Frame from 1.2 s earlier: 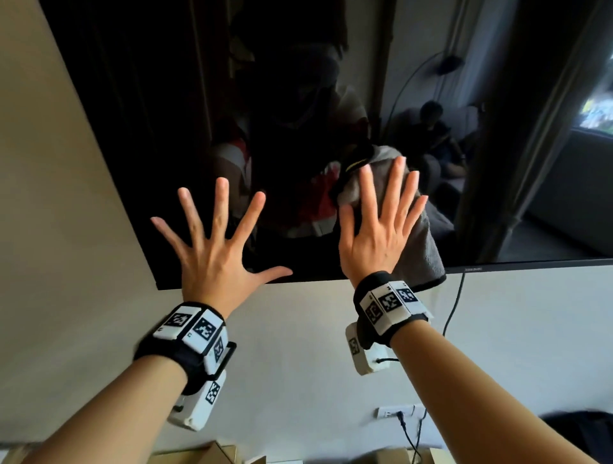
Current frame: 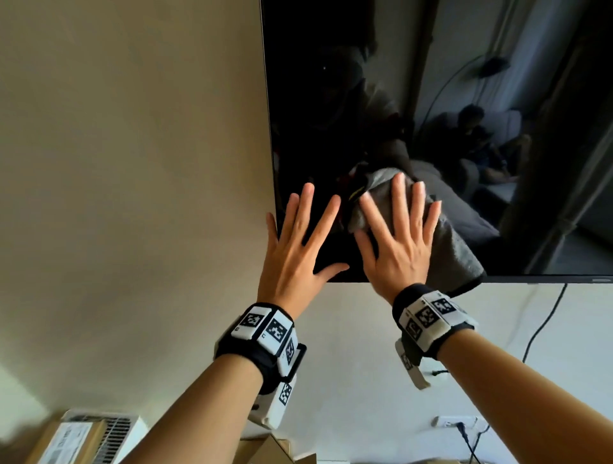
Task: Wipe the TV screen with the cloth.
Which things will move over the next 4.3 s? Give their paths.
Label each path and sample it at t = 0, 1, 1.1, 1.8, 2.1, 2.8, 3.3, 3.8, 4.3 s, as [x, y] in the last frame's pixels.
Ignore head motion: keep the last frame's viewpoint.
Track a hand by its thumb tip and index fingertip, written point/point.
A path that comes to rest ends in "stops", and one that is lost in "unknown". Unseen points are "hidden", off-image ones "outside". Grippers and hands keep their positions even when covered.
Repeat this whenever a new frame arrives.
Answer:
gray cleaning cloth: [417, 230] [383, 249] [369, 251] [398, 257] [410, 259] [408, 252] [461, 252] [520, 251] [536, 257]
left hand: [345, 265]/[327, 197] [284, 271]/[288, 248] [283, 272]/[287, 249] [282, 277]/[273, 250] [281, 281]/[269, 249] [287, 279]/[259, 244] [295, 283]/[262, 258] [314, 284]/[276, 269] [349, 287]/[311, 275]
right hand: [361, 224]/[369, 190] [336, 268]/[308, 250] [325, 273]/[300, 253] [349, 277]/[326, 259] [356, 277]/[334, 260] [360, 266]/[340, 246] [414, 265]/[397, 246] [467, 262]/[449, 245] [492, 263]/[471, 254]

